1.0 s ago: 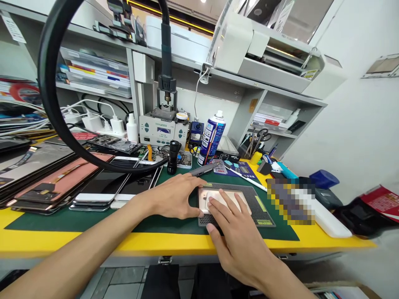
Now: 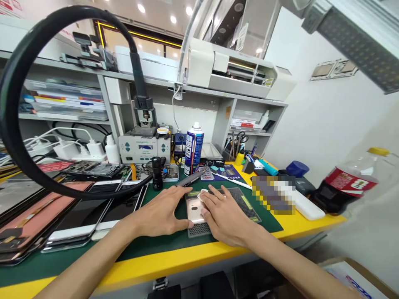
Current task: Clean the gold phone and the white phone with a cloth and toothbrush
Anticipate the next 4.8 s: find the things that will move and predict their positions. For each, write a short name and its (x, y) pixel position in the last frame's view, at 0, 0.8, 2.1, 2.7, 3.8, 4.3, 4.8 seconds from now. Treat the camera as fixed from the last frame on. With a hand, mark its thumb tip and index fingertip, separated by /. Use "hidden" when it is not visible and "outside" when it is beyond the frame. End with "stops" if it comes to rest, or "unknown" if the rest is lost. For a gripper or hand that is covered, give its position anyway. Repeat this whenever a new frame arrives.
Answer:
small white cloth: (203, 195) (236, 200) hidden hidden (192, 204) (218, 192) (232, 191)
left hand: (194, 225)/(193, 190) (194, 221)/(194, 192) (186, 218)/(194, 195) (177, 210)/(193, 193) (190, 211)/(192, 186) unknown
right hand: (204, 209)/(198, 196) (243, 223)/(232, 204) (212, 247)/(199, 225) (193, 243)/(185, 221) (192, 207)/(192, 198) (218, 204)/(216, 192) (238, 203)/(230, 192)

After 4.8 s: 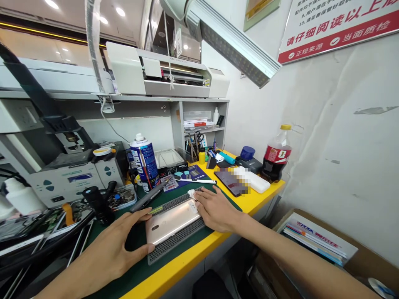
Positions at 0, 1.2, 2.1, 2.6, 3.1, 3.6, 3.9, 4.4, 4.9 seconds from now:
small white cloth: (192, 194) (186, 221) (200, 259) (200, 266) (195, 281) (198, 286) (195, 289) (192, 285) (192, 291)
left hand: (150, 241)/(151, 211) (170, 228)/(178, 210) (202, 268)/(206, 249) (196, 274)/(205, 265) (191, 282)/(197, 272) (191, 269)/(195, 285) (191, 263)/(198, 281) (196, 277)/(193, 281) (188, 285)/(188, 292)
right hand: (197, 204)/(192, 195) (194, 217)/(195, 224) (206, 254)/(208, 258) (202, 276)/(201, 279) (198, 282)/(198, 293) (209, 277)/(208, 278) (207, 275)/(208, 277) (208, 281)/(207, 283) (206, 285)/(194, 278)

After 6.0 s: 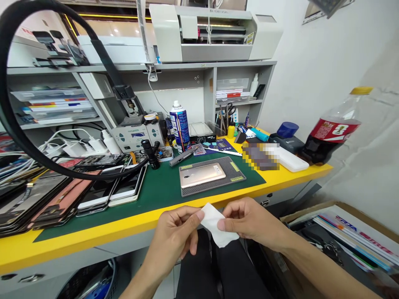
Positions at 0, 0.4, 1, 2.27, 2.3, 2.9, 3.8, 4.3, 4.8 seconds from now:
small white cloth: (217, 225) (218, 225) (222, 229) (224, 231) (224, 230) (215, 220) stops
left hand: (204, 210)/(208, 215) (207, 210)/(210, 212) (213, 222)/(214, 223) (216, 225)/(218, 237) (216, 225)/(218, 237) (215, 222)/(217, 230) (214, 222)/(214, 232) stops
right hand: (218, 231)/(224, 230) (220, 231)/(224, 229) (219, 229)/(224, 232) (223, 222)/(222, 230) (223, 221)/(222, 229) (222, 218)/(221, 221) (222, 214)/(219, 219) stops

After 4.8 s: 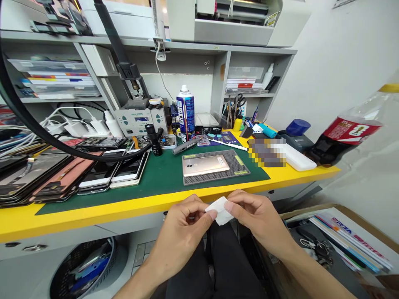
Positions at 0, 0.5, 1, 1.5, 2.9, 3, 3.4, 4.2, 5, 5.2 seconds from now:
small white cloth: (220, 211) (221, 221) (221, 226) (211, 216) (212, 222) (213, 225) (210, 223) (214, 225) stops
left hand: (218, 210)/(218, 224) (222, 213)/(222, 214) (222, 211)/(222, 216) (215, 199)/(213, 208) (215, 203)/(216, 212) (218, 205)/(220, 214) (216, 207)/(220, 220) (217, 208)/(223, 213) (217, 209)/(224, 214) (217, 211)/(225, 215)
right hand: (226, 205)/(223, 209) (222, 212)/(218, 215) (218, 216)/(219, 221) (219, 221)/(220, 222) (220, 219)/(218, 219) (218, 217)/(218, 214) (219, 213)/(224, 210) (218, 213)/(215, 214) (214, 219)/(220, 216) (214, 220)/(221, 216)

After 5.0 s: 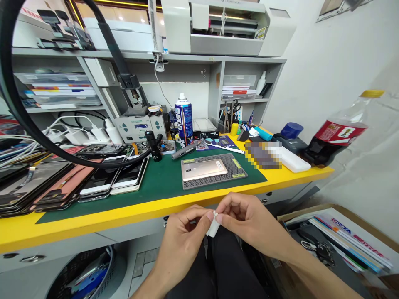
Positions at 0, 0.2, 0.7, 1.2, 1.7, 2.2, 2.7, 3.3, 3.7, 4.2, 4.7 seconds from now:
small white cloth: (213, 225) (213, 226) (215, 225) (218, 228) (221, 229) (220, 228) (218, 224) (218, 227) (220, 225) (219, 229) (216, 230)
left hand: (216, 211)/(222, 216) (216, 213)/(223, 217) (214, 219)/(224, 218) (200, 232)/(211, 216) (219, 231)/(212, 234) (203, 224)/(208, 221) (218, 224)/(216, 232) (220, 227)/(214, 237) (211, 225)/(214, 230) (207, 225)/(210, 234) (205, 225)/(210, 222)
right hand: (213, 221)/(219, 219) (213, 222)/(220, 218) (216, 216)/(218, 210) (215, 222)/(223, 223) (215, 224)/(223, 224) (219, 221)/(224, 220) (219, 218)/(225, 218) (224, 230)/(218, 228) (225, 220)/(216, 222) (229, 225)/(220, 231) (229, 227)/(220, 233)

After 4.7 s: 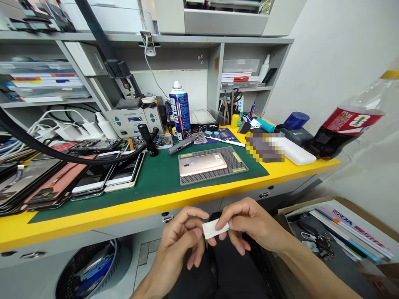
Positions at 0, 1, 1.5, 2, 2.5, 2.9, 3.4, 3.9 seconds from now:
small white cloth: (214, 228) (213, 223) (213, 225) (215, 229) (213, 223) (215, 223) (225, 234) (224, 157)
left hand: (202, 224)/(208, 220) (207, 235)/(210, 218) (206, 218)/(213, 218) (210, 225)/(211, 211) (214, 224)/(211, 235) (215, 217)/(210, 236) (220, 226)/(216, 231) (200, 149)/(196, 158)
right hand: (228, 225)/(218, 232) (225, 219)/(215, 221) (225, 223)/(219, 230) (217, 228)/(213, 231) (216, 224)/(210, 228) (220, 243)/(208, 209) (226, 239)/(215, 233) (230, 160)/(223, 158)

